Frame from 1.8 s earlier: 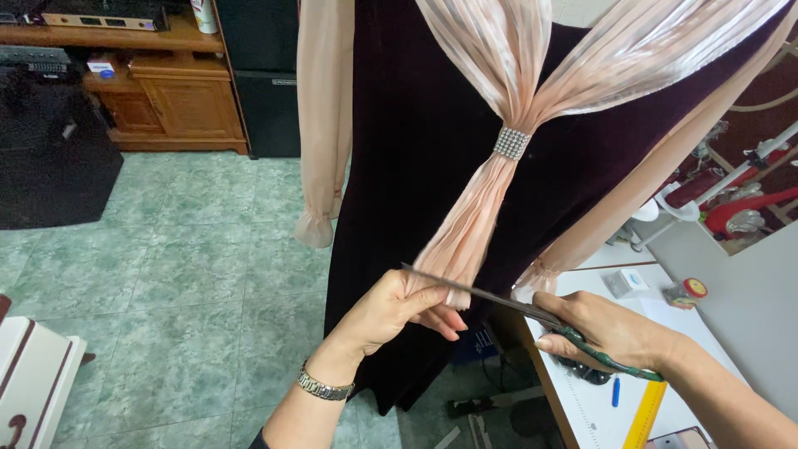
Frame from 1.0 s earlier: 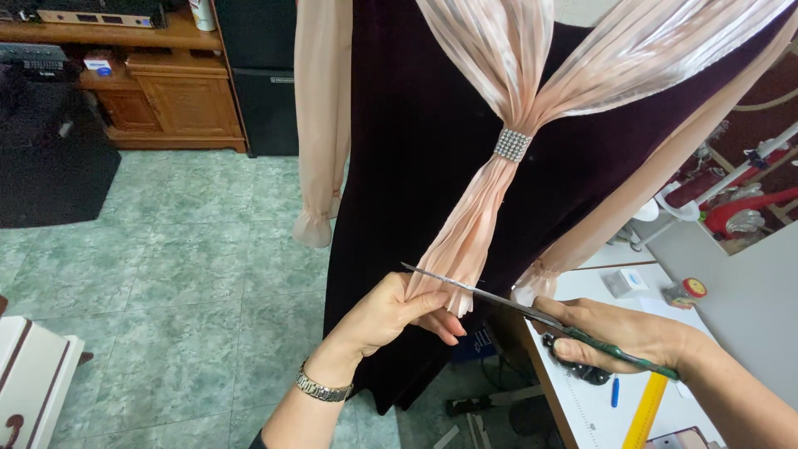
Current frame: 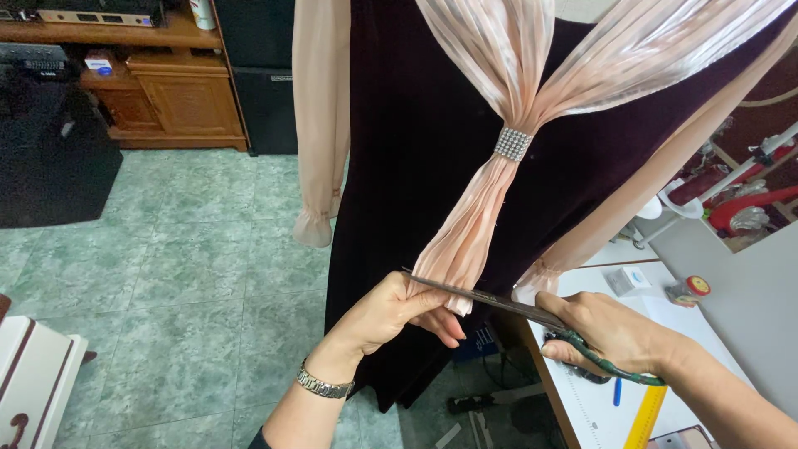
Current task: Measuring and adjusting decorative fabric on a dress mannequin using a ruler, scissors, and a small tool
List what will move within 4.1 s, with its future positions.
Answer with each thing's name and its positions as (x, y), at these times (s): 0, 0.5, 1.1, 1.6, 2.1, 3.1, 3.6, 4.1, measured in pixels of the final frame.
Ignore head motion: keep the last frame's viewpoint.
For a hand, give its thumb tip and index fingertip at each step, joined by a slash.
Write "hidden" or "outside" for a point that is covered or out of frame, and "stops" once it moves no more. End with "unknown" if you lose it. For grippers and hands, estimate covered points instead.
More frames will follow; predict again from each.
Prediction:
large green-handled scissors: (549, 323) (545, 319) (538, 318) (523, 311) (570, 378) outside outside outside
small pink fabric scrap: hidden hidden (457, 307) (454, 307) (461, 315) outside outside outside
left hand: (450, 296)/(466, 312) (447, 293)/(461, 312) (451, 297)/(463, 318) (454, 296)/(461, 317) (458, 306)/(463, 322) outside outside outside
right hand: (536, 352)/(561, 330) (534, 344)/(560, 328) (528, 347)/(556, 328) (515, 337)/(542, 318) (555, 409)/(567, 418) outside outside outside

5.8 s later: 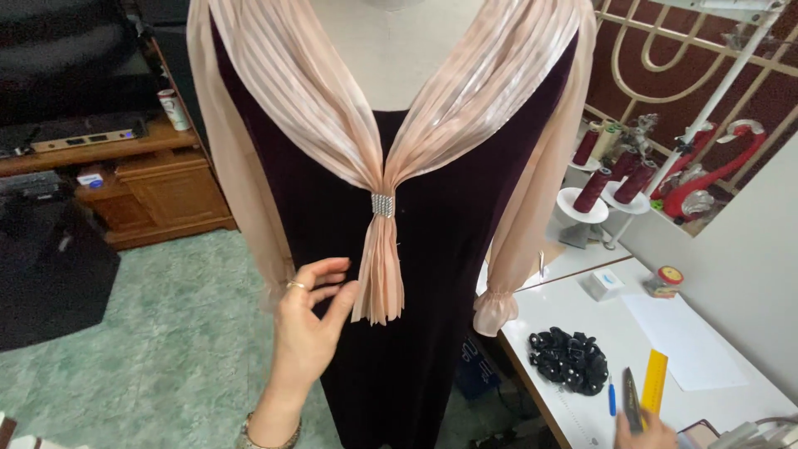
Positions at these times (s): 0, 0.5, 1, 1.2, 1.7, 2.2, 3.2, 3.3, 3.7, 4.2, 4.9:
left hand: (354, 283)/(347, 262) (389, 272)/(385, 275) (381, 276)/(382, 265) (375, 276)/(377, 264) (373, 273)/(374, 259) (376, 274)/(378, 267) (395, 287)/(390, 283) (394, 287)/(394, 278) (392, 284)/(392, 276) (390, 285)/(387, 283) (370, 270)/(354, 248)

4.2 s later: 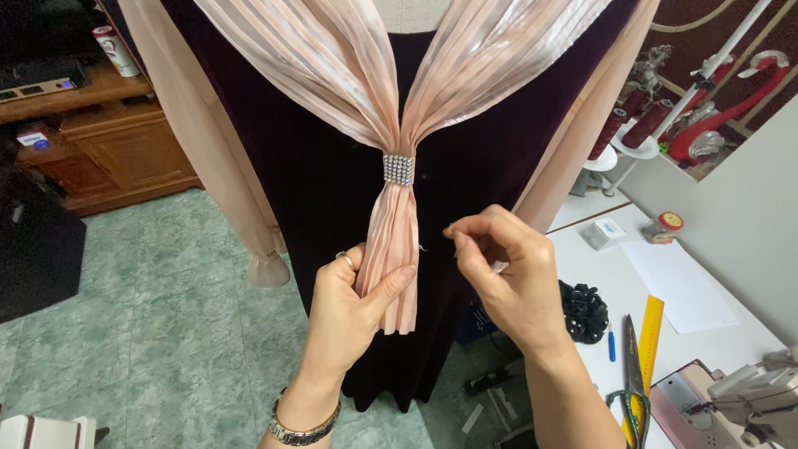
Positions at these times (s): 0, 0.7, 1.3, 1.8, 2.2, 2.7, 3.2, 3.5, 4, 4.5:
pink pleated fabric tie: (394, 258) (381, 245) (357, 258) (393, 249) (392, 249) (382, 243) (398, 244) (397, 244) (392, 251) (390, 253)
blue seam ripper: (611, 345) (611, 345) (611, 345) (611, 345) (611, 345) (611, 345) (623, 351) (544, 276) (452, 237) (433, 250)
left hand: (410, 268)/(404, 264) (381, 248)/(359, 223) (356, 227)/(359, 226) (373, 253)/(354, 220) (377, 245)/(357, 216) (371, 244)/(348, 216) (389, 236)/(366, 204) (395, 235)/(373, 200) (379, 227)/(372, 207) (378, 231)/(369, 227)
right hand: (459, 235)/(447, 240) (525, 327)/(534, 343) (636, 408)/(637, 404) (673, 389)/(675, 390) (714, 448)/outside (629, 376)/(630, 368) (610, 348)/(611, 354) (534, 285)/(523, 276) (413, 236)/(412, 238) (403, 249)/(405, 248)

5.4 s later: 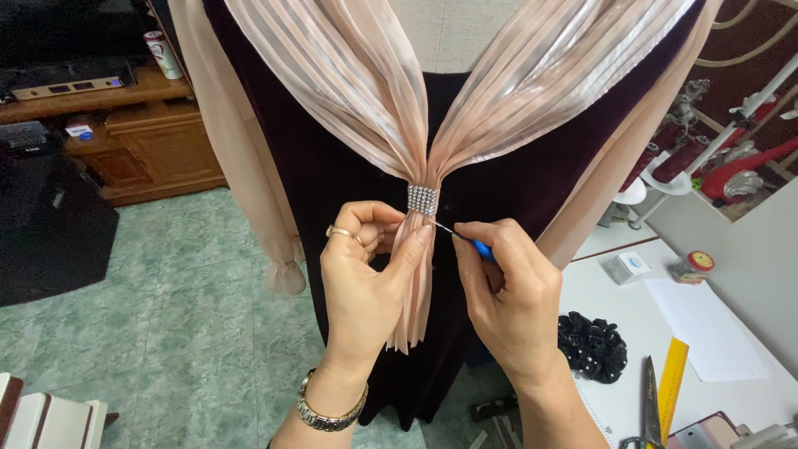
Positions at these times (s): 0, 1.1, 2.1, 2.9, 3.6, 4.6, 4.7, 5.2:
left hand: (425, 227)/(399, 222) (424, 224)/(401, 223) (425, 235)/(431, 226) (425, 222)/(442, 240) (422, 220)/(437, 230) (417, 223)/(428, 233) (416, 222)/(425, 237) (417, 218)/(425, 225)
right hand: (461, 237)/(457, 233) (460, 235)/(455, 233) (468, 238)/(458, 236) (468, 235)/(458, 233) (449, 239)/(445, 228) (453, 238)/(431, 217) (450, 238)/(430, 219) (432, 235)/(420, 219)

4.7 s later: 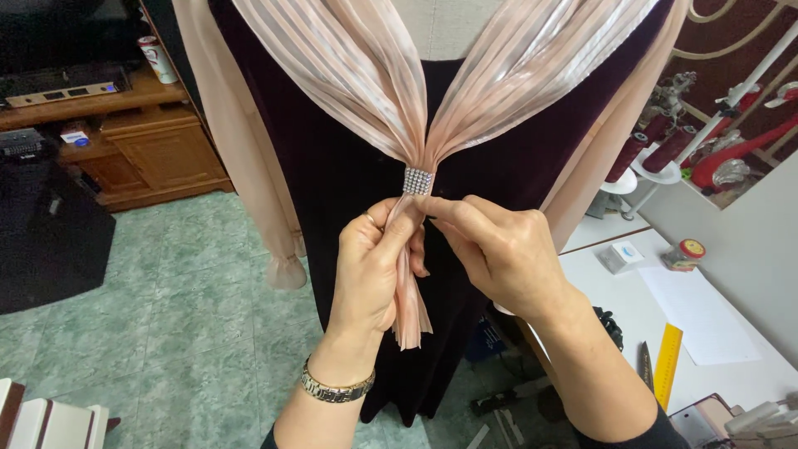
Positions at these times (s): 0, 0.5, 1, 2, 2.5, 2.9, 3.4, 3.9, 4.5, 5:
blue seam ripper: hidden hidden hidden (477, 250) (473, 251) (467, 245) (463, 236) (438, 270) (467, 260) (466, 261)
left hand: (414, 205)/(423, 220) (414, 202)/(422, 209) (420, 208)/(429, 213) (427, 228)/(430, 222) (429, 229)/(428, 223) (423, 229)/(427, 224) (423, 221)/(426, 220) (422, 222)/(424, 223) (426, 231)/(422, 222) (423, 255)/(417, 224)
right hand: (447, 219)/(427, 201) (429, 216)/(418, 201) (445, 214)/(438, 198) (449, 234)/(443, 227) (446, 236)/(439, 229) (439, 236)/(432, 228) (444, 229)/(437, 225) (437, 259)/(432, 258) (430, 223)/(438, 223) (458, 212)/(459, 220)

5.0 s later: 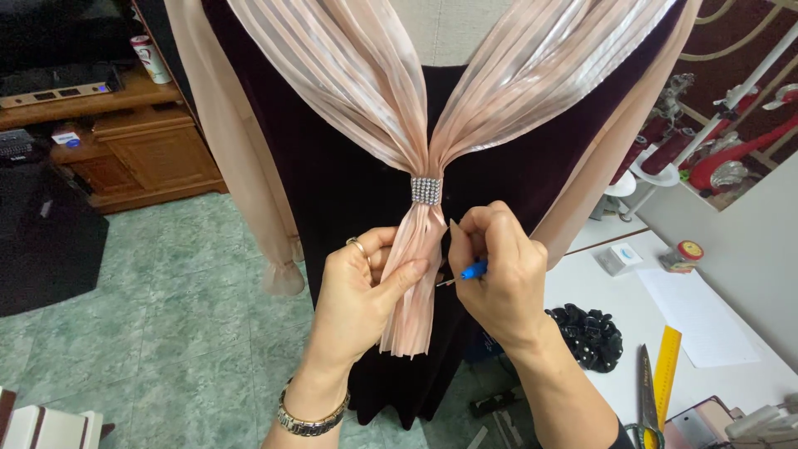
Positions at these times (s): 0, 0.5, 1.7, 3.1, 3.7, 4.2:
pink pleated fabric tie: (414, 278) (410, 271) (410, 266) (404, 258) (403, 268) (405, 270)
blue seam ripper: (471, 272) (535, 275) (489, 241) (458, 238) (456, 236) (429, 220)
left hand: (426, 264)/(419, 232) (426, 267)/(416, 233) (392, 229)/(391, 222) (402, 213)/(384, 218) (402, 212)/(385, 217) (400, 221)/(403, 207)
right hand: (462, 221)/(463, 229) (493, 235)/(506, 247) (490, 240)/(454, 225) (434, 229)/(433, 222) (434, 229)/(431, 220) (429, 222)/(416, 196)

